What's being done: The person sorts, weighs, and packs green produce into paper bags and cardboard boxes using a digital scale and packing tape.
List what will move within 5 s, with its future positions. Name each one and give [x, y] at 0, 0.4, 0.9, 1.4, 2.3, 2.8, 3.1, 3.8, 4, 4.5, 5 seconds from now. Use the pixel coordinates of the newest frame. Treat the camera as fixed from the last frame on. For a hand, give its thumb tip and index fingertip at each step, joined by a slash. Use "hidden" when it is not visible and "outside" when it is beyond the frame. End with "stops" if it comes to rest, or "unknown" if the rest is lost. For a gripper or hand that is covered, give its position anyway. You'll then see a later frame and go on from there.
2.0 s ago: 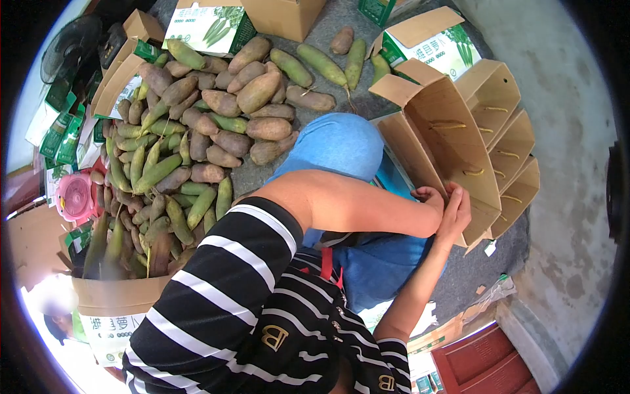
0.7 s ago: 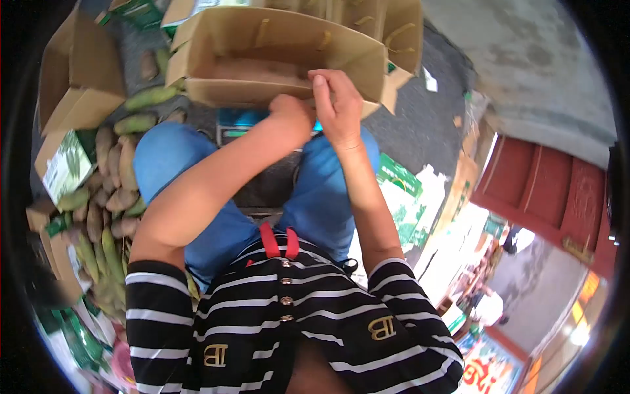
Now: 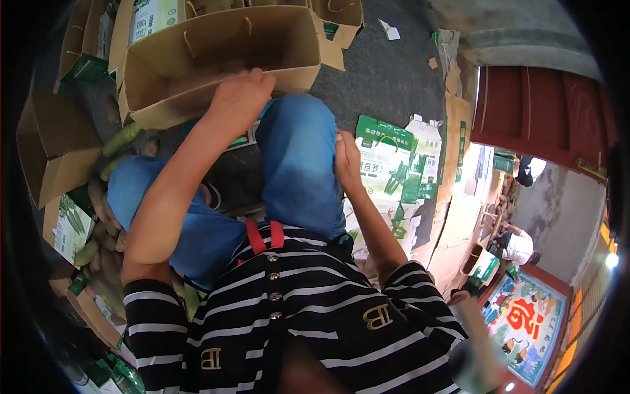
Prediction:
large open cardboard box with yellow handles: [222, 65] [222, 61] [227, 62] [224, 59] [221, 58] [201, 70] [203, 73] [204, 66] [168, 108] [165, 106] [203, 67]
small green and white carton with yellow handles: hidden [472, 196] [397, 189] [397, 162] [380, 29] [359, 28] stops
green radish: [127, 322] [127, 322] [127, 322] [127, 322] [127, 322] [127, 322] [127, 322] [127, 322] [127, 322] [193, 296] [177, 261]
left hand: [266, 99]/[264, 83] [244, 83]/[246, 76] [247, 82]/[244, 76] [247, 84]/[244, 76] [248, 88]/[248, 80] [250, 88]/[248, 84] [254, 91]/[253, 83] [266, 91]/[266, 81] [214, 116]/[214, 103] [198, 307]/[184, 301] [186, 276]/[172, 271]
right hand: [340, 136]/[334, 132] [346, 136]/[346, 123] [420, 177]/[430, 176] [388, 194]/[393, 192] [367, 63]/[373, 57] [258, 79]/[230, 73] outside [170, 389]/[149, 393] outside [166, 120]/[152, 95] [225, 95]/[220, 80]

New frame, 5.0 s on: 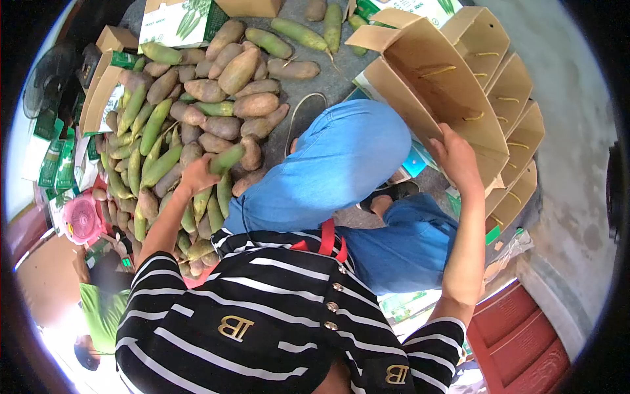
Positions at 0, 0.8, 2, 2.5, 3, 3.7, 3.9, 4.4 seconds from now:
large open cardboard box with yellow handles: [438, 101] [442, 103] [434, 93] [440, 96] [430, 91] [433, 93] [435, 93] [441, 95]
brown radish: [250, 153] [250, 153] [311, 55] hidden hidden hidden hidden hidden
brown radish: [191, 155] [191, 155] [191, 155] [191, 155] [186, 160] [222, 136] [277, 84] [392, 65]
left hand: [219, 179]/[211, 160] [434, 107]/[441, 91] [337, 84]/[304, 29] [436, 102]/[429, 78] [197, 141]/[182, 131] [230, 151]/[212, 146] [286, 106]/[261, 73] [424, 98]/[426, 73]

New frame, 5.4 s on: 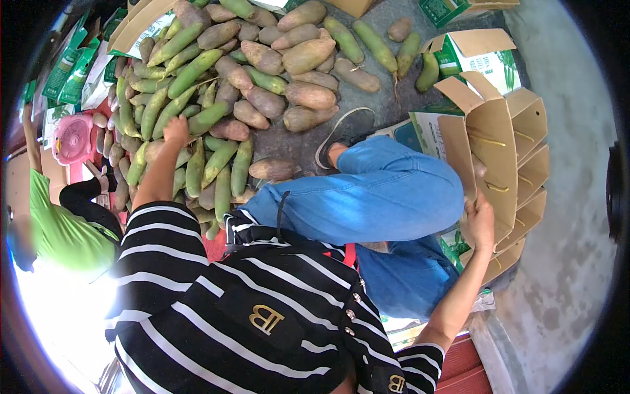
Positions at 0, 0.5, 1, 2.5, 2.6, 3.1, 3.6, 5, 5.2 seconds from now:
large open cardboard box with yellow handles: [480, 158] [485, 165] [490, 172] [481, 164] [482, 163] [486, 176] [483, 165] [495, 179] [489, 170]
green radish: [206, 119] [297, 101] [499, 181] hidden hidden hidden hidden hidden hidden
long purplish-brown radish: [193, 135] [193, 135] [193, 135] [196, 131] [232, 120] [493, 112] [475, 137] stops
brown radish: hidden hidden hidden hidden hidden hidden hidden [482, 114] [476, 172]
left hand: [189, 139]/[180, 120] [297, 123]/[287, 114] [483, 162]/[496, 154] [206, 136]/[202, 119] [226, 119]/[221, 98] [496, 98]/[487, 76] [323, 142]/[321, 130] [517, 177]/[526, 114] [486, 159]/[500, 129]

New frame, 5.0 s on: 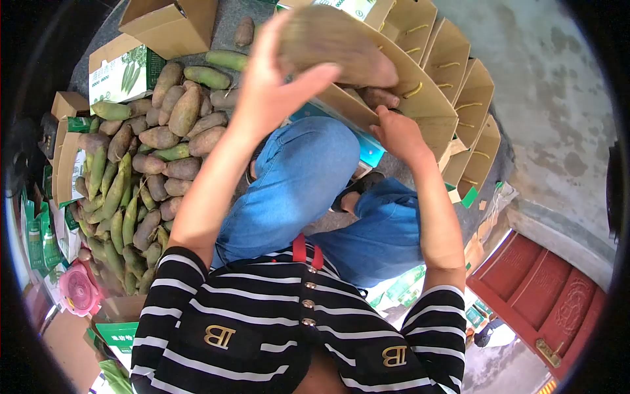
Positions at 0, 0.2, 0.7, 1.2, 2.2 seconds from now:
large open cardboard box with yellow handles: [389, 87] [377, 84] [371, 86] [363, 86] [384, 93]
brown radish: [328, 44] [375, 95] stops
brown radish: hidden hidden [221, 217] [230, 206] [396, 70]
left hand: [337, 72]/[301, 12] [326, 84]/[315, 47] [231, 208]/[222, 193] [235, 215]/[222, 196] [377, 86]/[388, 34]

